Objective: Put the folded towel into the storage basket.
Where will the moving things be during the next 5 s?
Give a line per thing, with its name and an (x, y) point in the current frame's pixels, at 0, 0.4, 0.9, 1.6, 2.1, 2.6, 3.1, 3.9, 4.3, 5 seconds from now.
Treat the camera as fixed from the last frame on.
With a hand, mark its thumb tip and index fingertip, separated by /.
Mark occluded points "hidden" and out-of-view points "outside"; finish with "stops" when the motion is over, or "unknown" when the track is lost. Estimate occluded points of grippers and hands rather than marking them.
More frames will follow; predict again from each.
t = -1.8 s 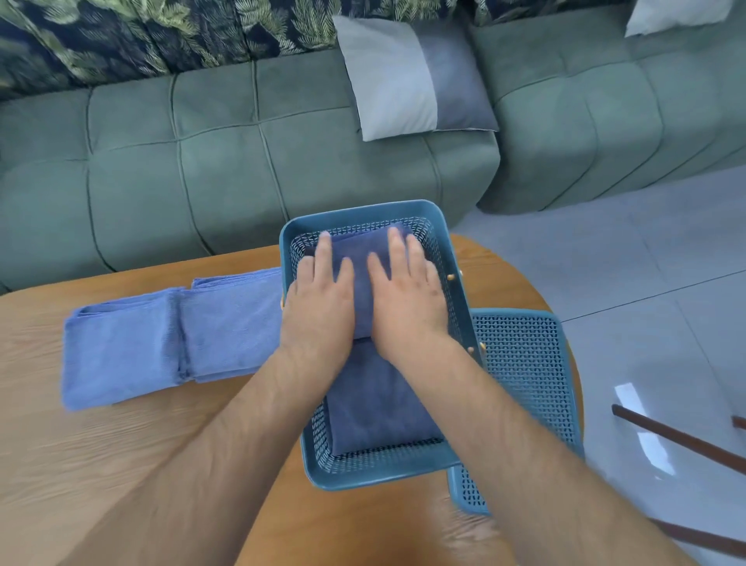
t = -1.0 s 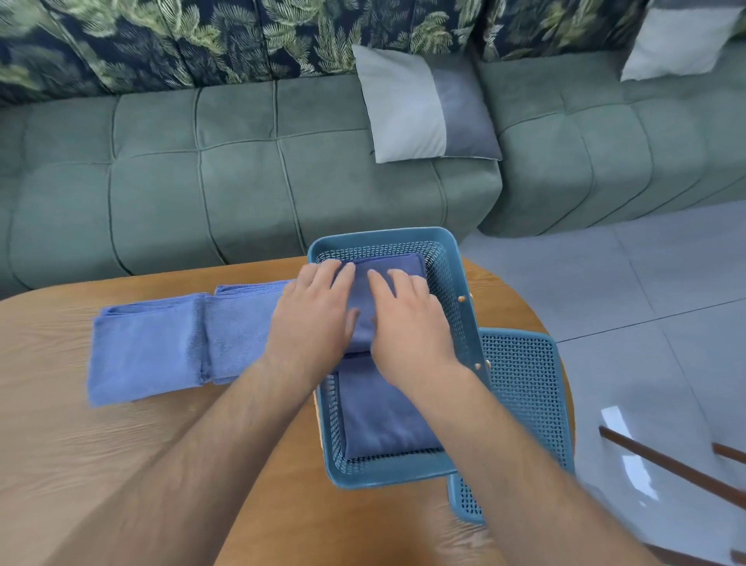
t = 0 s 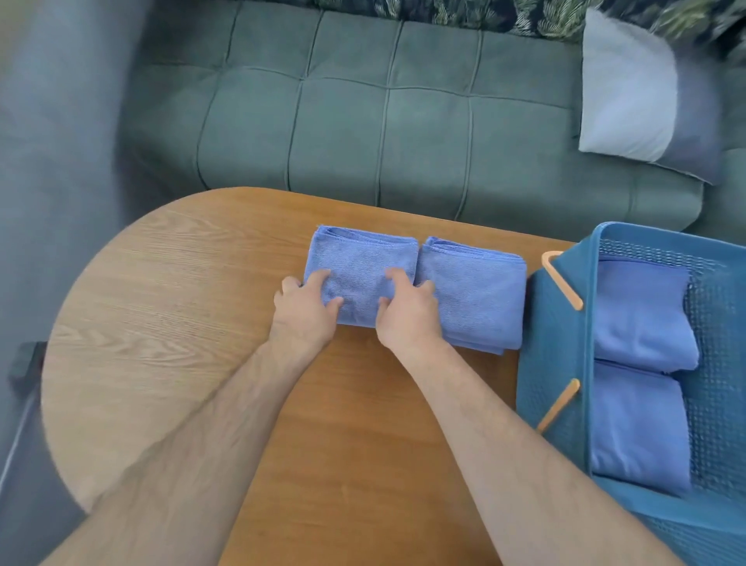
folded blue towel: (360, 275) (365, 286) (531, 338) (640, 422) (621, 417) (660, 438) stops
folded blue towel: (473, 295) (473, 295) (473, 295) (473, 295) (473, 295) (473, 295) (473, 295) (474, 282) (591, 264) (657, 304)
left hand: (339, 297)/(326, 271) (339, 308)/(344, 271) (499, 376)/(496, 319) (583, 463)/(594, 421) (598, 438)/(620, 371) (645, 425)/(640, 381) (457, 332)/(437, 293) (449, 300)/(445, 282) (556, 286)/(561, 252) (615, 340)/(631, 300)
right hand: (386, 297)/(387, 272) (393, 317)/(386, 282) (580, 383)/(570, 308) (681, 459)/(671, 399) (619, 449)/(632, 376) (659, 449)/(663, 401) (482, 341)/(488, 303) (493, 314)/(492, 267) (628, 309)/(630, 250) (672, 343)/(690, 300)

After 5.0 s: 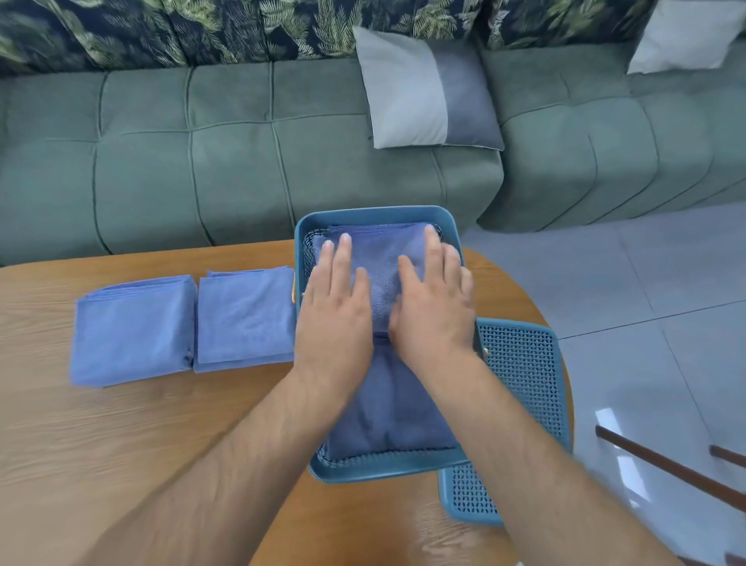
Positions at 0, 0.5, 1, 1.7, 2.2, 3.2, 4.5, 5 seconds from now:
folded blue towel: (134, 330) (134, 330) (134, 330) (134, 330) (119, 343) (386, 389) (385, 397) (385, 397)
left hand: (351, 317)/(352, 277) (362, 304)/(363, 260) (272, 285)/(267, 248) (111, 361)/(92, 333) (91, 382)/(94, 346) (350, 443)/(348, 416) (223, 357)/(223, 338) (225, 350)/(226, 327)
right hand: (403, 304)/(407, 262) (372, 298)/(379, 260) (288, 299)/(285, 258) (147, 356)/(156, 329) (146, 363)/(141, 320) (408, 435)/(420, 366) (238, 381)/(229, 347) (256, 351)/(268, 314)

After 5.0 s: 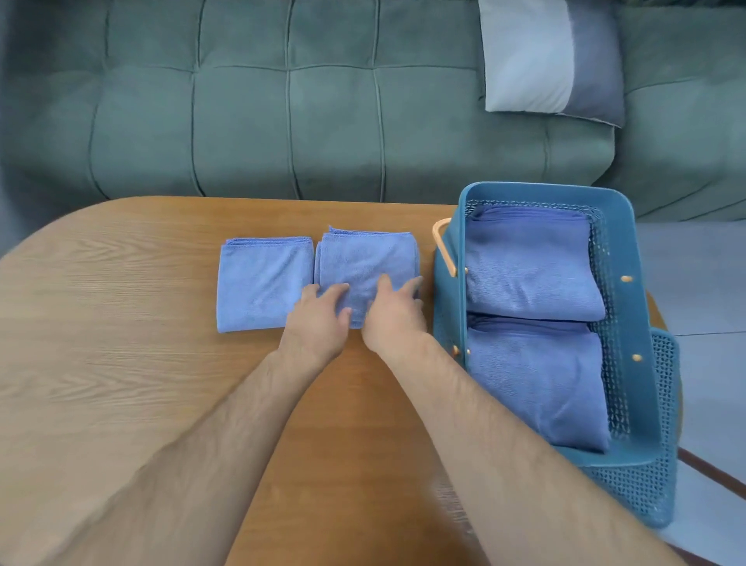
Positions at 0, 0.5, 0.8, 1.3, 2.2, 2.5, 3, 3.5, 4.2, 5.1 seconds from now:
folded blue towel: (366, 274) (352, 266) (398, 237) (536, 252) (516, 262) (534, 261) stops
folded blue towel: (263, 282) (263, 282) (263, 282) (263, 282) (263, 282) (263, 282) (263, 282) (264, 286) (313, 311) (537, 385)
left hand: (346, 311)/(344, 288) (332, 302)/(336, 259) (380, 288)/(376, 225) (518, 284)/(508, 232) (500, 273)/(498, 226) (506, 274)/(504, 229) (283, 306)/(267, 272) (250, 308)/(247, 289) (296, 346)/(287, 299) (513, 434)/(522, 352)
right hand: (374, 316)/(386, 281) (368, 301)/(370, 249) (436, 280)/(432, 214) (560, 289)/(572, 238) (510, 268)/(515, 229) (530, 265)/(526, 230) (311, 309)/(301, 269) (288, 313)/(286, 293) (351, 345)/(335, 297) (525, 418)/(540, 350)

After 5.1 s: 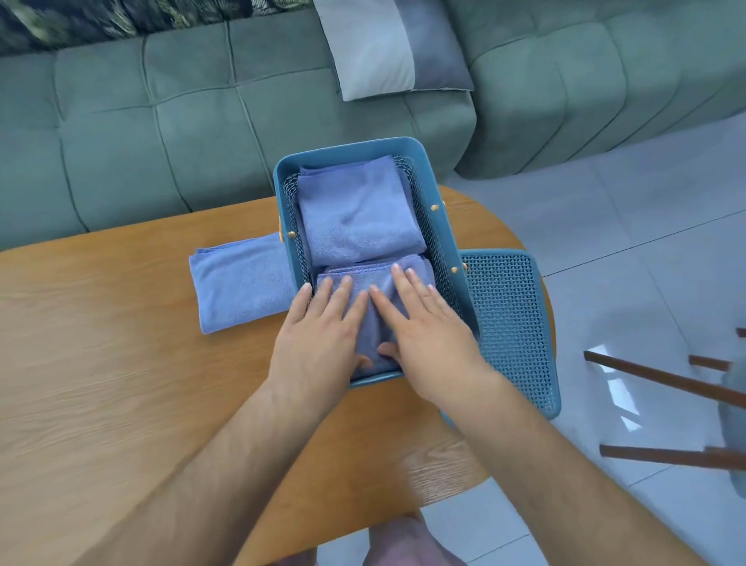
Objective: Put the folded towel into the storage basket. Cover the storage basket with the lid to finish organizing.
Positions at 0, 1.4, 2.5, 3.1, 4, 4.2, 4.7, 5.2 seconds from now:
folded blue towel: (242, 281) (242, 281) (318, 201) (352, 206) (353, 209) stops
left hand: (368, 362)/(359, 290) (234, 309)/(220, 274) (305, 244)/(290, 202) (353, 217)/(335, 189) (351, 223)/(334, 192) (367, 213)/(354, 187) (546, 319)/(530, 293) (494, 368)/(470, 328)
right hand: (379, 346)/(377, 284) (256, 292)/(254, 263) (347, 240)/(348, 179) (362, 218)/(358, 179) (358, 223)/(356, 185) (384, 222)/(380, 182) (550, 314)/(555, 282) (518, 362)/(543, 330)

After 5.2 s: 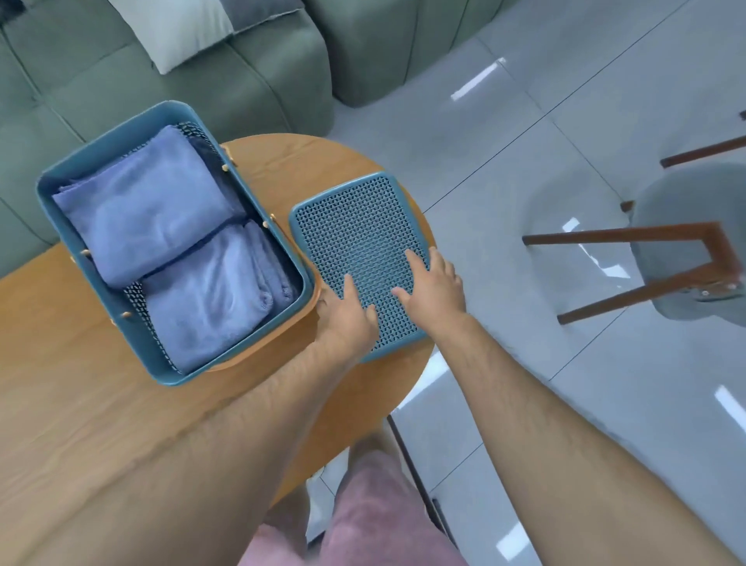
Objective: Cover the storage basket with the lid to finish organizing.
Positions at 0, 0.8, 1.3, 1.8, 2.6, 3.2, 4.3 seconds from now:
teal perforated basket lid: (365, 264) (443, 270) (381, 178) (172, 244) (171, 243) (167, 242) (200, 248)
left hand: (369, 301)/(341, 272) (421, 273)/(390, 243) (351, 210)/(293, 151) (156, 274)/(88, 251) (151, 268)/(93, 251) (178, 290)/(122, 275) (53, 157)/(74, 166)
right hand: (395, 285)/(413, 246) (444, 301)/(495, 255) (392, 217)/(463, 119) (179, 267)/(221, 167) (185, 263)/(219, 173) (208, 272)/(228, 203) (166, 100)/(180, 116)

